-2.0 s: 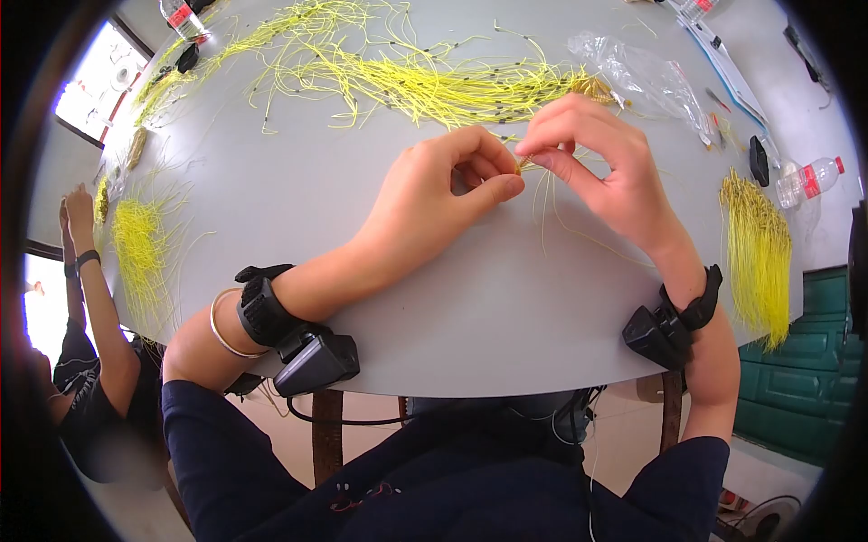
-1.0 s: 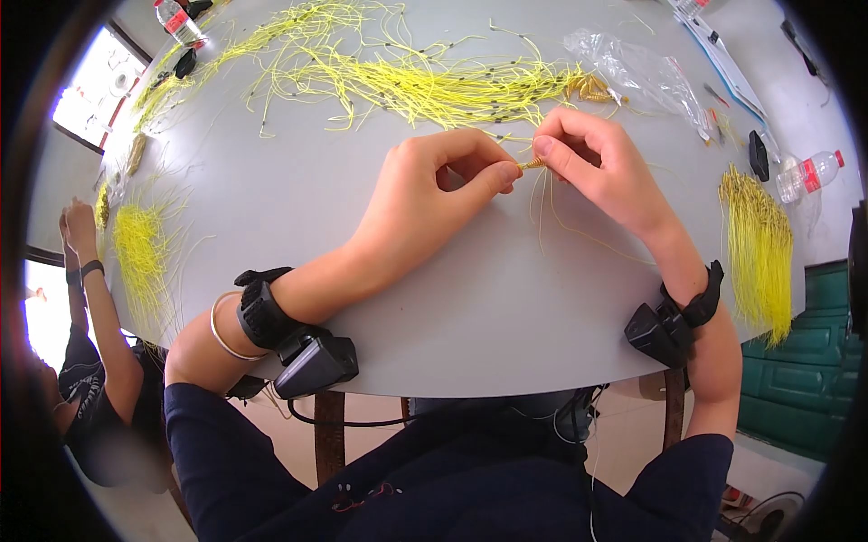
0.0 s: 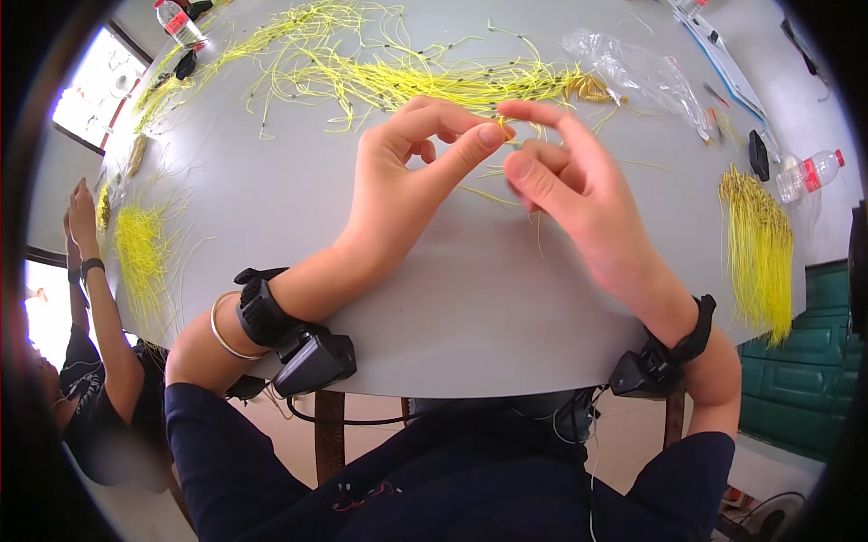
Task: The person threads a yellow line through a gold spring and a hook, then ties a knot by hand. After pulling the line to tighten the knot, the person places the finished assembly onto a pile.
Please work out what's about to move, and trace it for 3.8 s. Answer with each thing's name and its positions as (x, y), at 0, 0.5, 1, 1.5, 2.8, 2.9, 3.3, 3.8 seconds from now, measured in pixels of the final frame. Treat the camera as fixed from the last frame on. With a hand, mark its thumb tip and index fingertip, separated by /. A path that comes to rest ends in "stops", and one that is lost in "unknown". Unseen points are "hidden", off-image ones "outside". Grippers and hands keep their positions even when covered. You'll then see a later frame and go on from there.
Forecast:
gold spring with hook: (509, 131) (506, 170) (517, 185) (515, 188) (516, 182) (518, 185) (511, 210) (501, 211)
yellow line: (507, 146) (517, 164) (533, 197) (533, 198) (535, 174) (536, 174) (536, 176) (524, 235)
left hand: (495, 139)/(492, 141) (488, 155)/(486, 162) (494, 155)/(488, 164) (506, 157)/(496, 148) (510, 155)/(530, 141) (514, 154)/(528, 140) (526, 184)/(534, 158) (506, 173)/(504, 184)
right hand: (511, 161)/(502, 125) (530, 157)/(530, 154) (518, 165)/(522, 171) (522, 161)/(525, 171) (549, 148)/(556, 146) (550, 145)/(559, 146) (555, 142)/(561, 142) (526, 164)/(512, 154)

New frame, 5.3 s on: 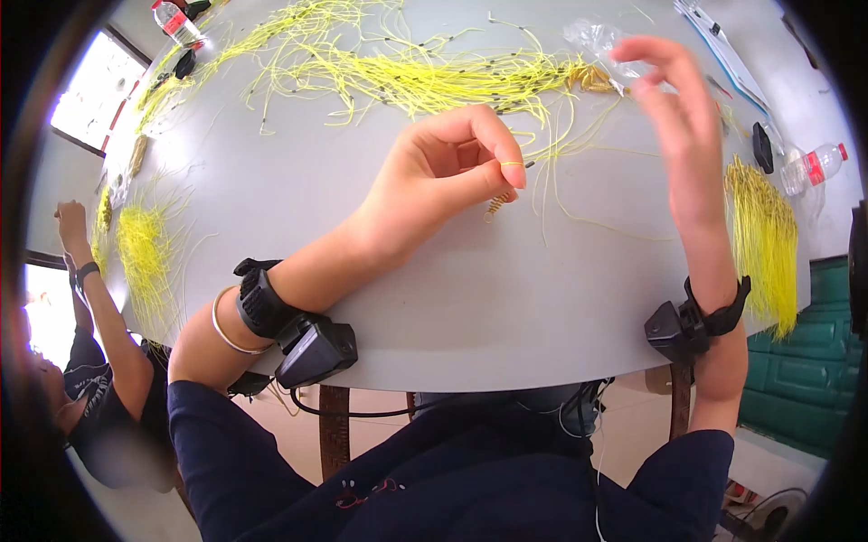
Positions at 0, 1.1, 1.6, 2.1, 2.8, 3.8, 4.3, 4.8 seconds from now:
gold spring with hook: (496, 205) (506, 234) (509, 227) (514, 226) (522, 222) hidden hidden (526, 155)
yellow line: (563, 146) (554, 163) (486, 242) (547, 176) (610, 136) (615, 176) (542, 149) (570, 167)
left hand: (522, 173)/(502, 182) (535, 215)/(542, 196) (524, 200)/(505, 206) (530, 198)/(507, 211) (541, 213)/(535, 187) (559, 236)/(540, 280) (501, 131)/(498, 152) (514, 158)/(513, 143)
right hand: (642, 81)/(638, 61) (574, 126)/(580, 136) (545, 173)/(532, 166) (550, 153)/(544, 159) (703, 69)/(694, 70) (721, 54)/(707, 54) (551, 154)/(542, 129) (559, 146)/(556, 143)

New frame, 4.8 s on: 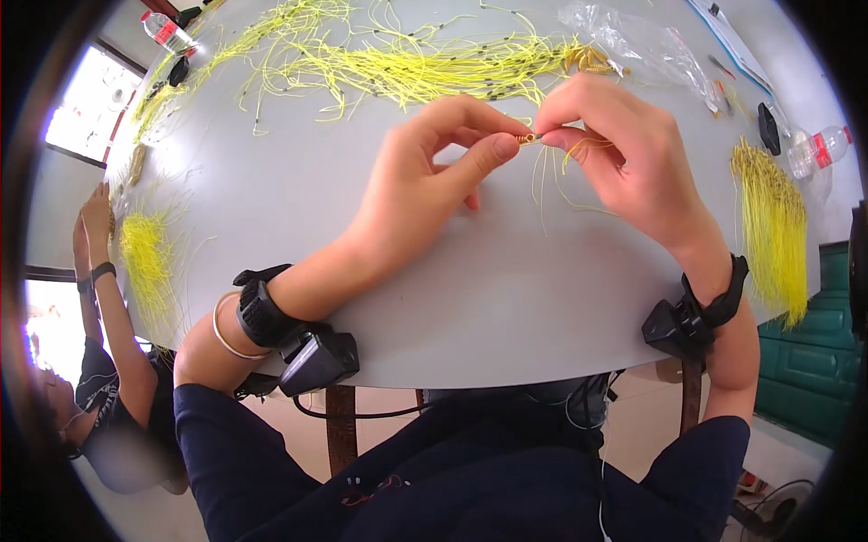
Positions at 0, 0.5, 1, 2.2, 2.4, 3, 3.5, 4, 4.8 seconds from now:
gold spring with hook: (525, 138) (535, 209) (537, 388) (511, 123) (510, 120) (508, 121) (507, 117) (503, 113) (515, 133)
yellow line: (572, 149) (557, 176) (575, 173) (567, 128) (558, 90) (535, 153) (532, 159) (523, 148) (509, 169)
left hand: (513, 142)/(511, 127) (525, 215)/(513, 184) (522, 386)/(534, 369) (514, 138)/(507, 140) (512, 136)/(503, 141) (513, 137)/(493, 142) (508, 134)/(498, 142) (505, 127)/(496, 140) (518, 153)/(495, 165)
right hand: (560, 128)/(556, 124) (556, 190)/(554, 175) (580, 101)/(580, 94) (572, 109)/(535, 105) (573, 99)/(541, 95) (546, 107)/(526, 128) (536, 121)/(527, 146) (539, 119)/(528, 140) (523, 134)/(514, 134)

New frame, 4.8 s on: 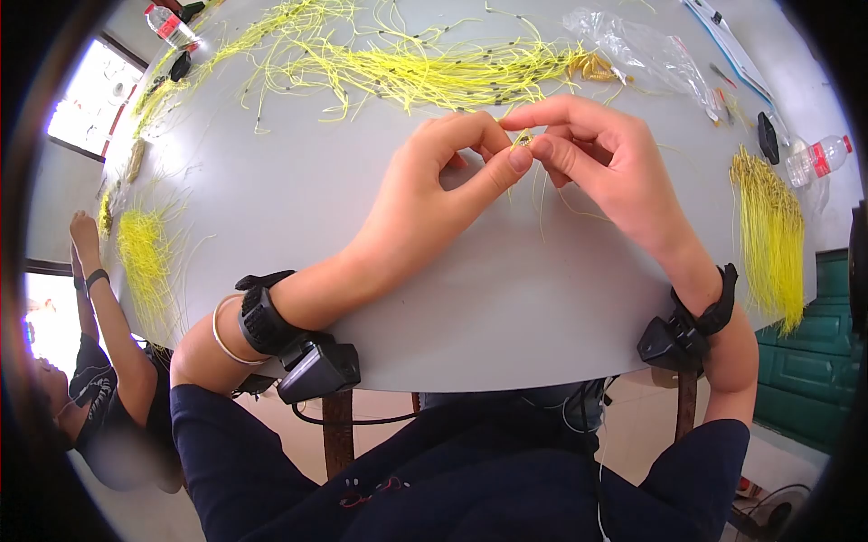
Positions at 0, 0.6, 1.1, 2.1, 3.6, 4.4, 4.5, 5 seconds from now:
gold spring with hook: (522, 141) (502, 180) (508, 179) (519, 176) (524, 189) (540, 171) (545, 168) (497, 141)
yellow line: (515, 176) (513, 201) (513, 206) (521, 206) (514, 145) (522, 149) (519, 140) (513, 128)
left hand: (526, 160)/(502, 172) (514, 152)/(500, 144) (523, 155)/(513, 140) (509, 143)/(505, 137) (501, 140)/(496, 124) (511, 168)/(500, 127) (512, 182)/(508, 153) (446, 108)/(472, 88)
right hand: (530, 142)/(522, 141) (519, 164)/(526, 172) (520, 167)/(523, 177) (523, 162)/(531, 174) (525, 161)/(525, 170) (543, 140)/(550, 147) (545, 131)/(551, 140) (533, 143)/(542, 147)

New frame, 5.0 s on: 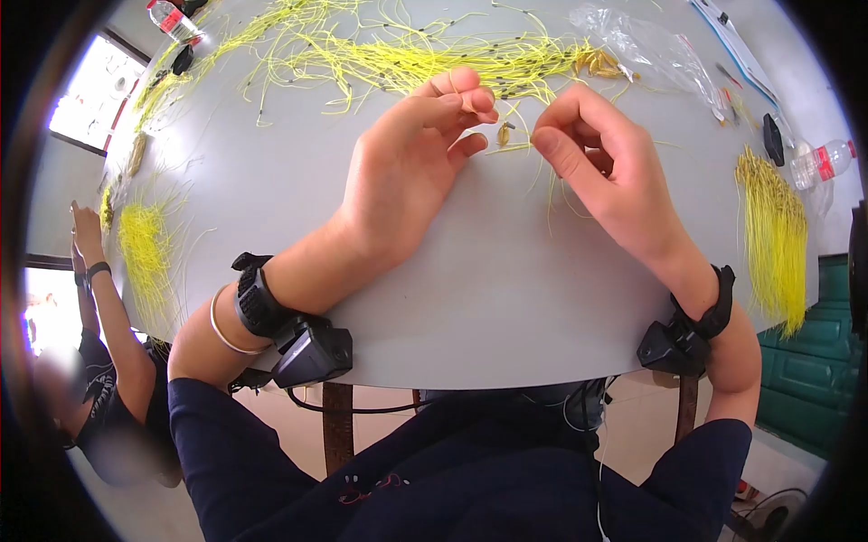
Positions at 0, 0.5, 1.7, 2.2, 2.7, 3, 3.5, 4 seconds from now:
gold spring with hook: (503, 135) (512, 179) hidden hidden hidden hidden hidden hidden
yellow line: (519, 122) (538, 141) (514, 223) (586, 162) (579, 136) (447, 205) (455, 179) (611, 146)
left hand: (452, 101)/(478, 81) (528, 155)/(531, 111) (521, 165)/(516, 164) (523, 148)/(509, 142) (557, 212)/(565, 180) (542, 210)/(519, 219) (542, 190)/(513, 201) (548, 206)/(546, 169)
right hand: (540, 138)/(548, 142) (558, 134)/(565, 140) (530, 172)/(525, 150) (656, 136)/(622, 158) (677, 73)/(672, 67) (644, 64)/(586, 49) (566, 166)/(556, 177) (718, 34)/(714, 34)

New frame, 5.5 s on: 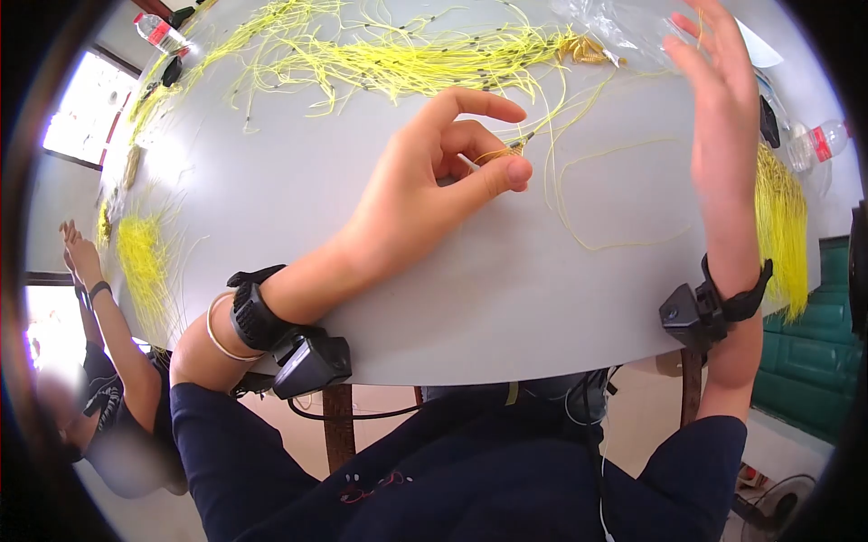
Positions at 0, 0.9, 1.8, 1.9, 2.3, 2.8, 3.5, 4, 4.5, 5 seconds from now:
gold spring with hook: hidden (495, 122) (497, 121) (496, 118) (492, 115) (509, 140) hidden hidden hidden hidden
yellow line: (556, 114) (469, 229) (528, 126) (528, 123) (508, 145) (573, 163) (713, 225) (803, 390) hidden hidden
left hand: (519, 170)/(520, 127) (494, 139)/(487, 121) (497, 140)/(490, 126) (496, 141)/(490, 126) (496, 126)/(497, 101) (510, 160)/(496, 133) (476, 106)/(497, 86) (492, 123)/(515, 119) (488, 123)/(515, 120) (449, 95)/(481, 102)
right hand: (678, 39)/outside (543, 126)/(535, 118) (734, 460)/(756, 466) (730, 419)/(753, 399) (645, 271)/(627, 219) (535, 117)/(460, 122) (817, 107)/(756, 58) unknown

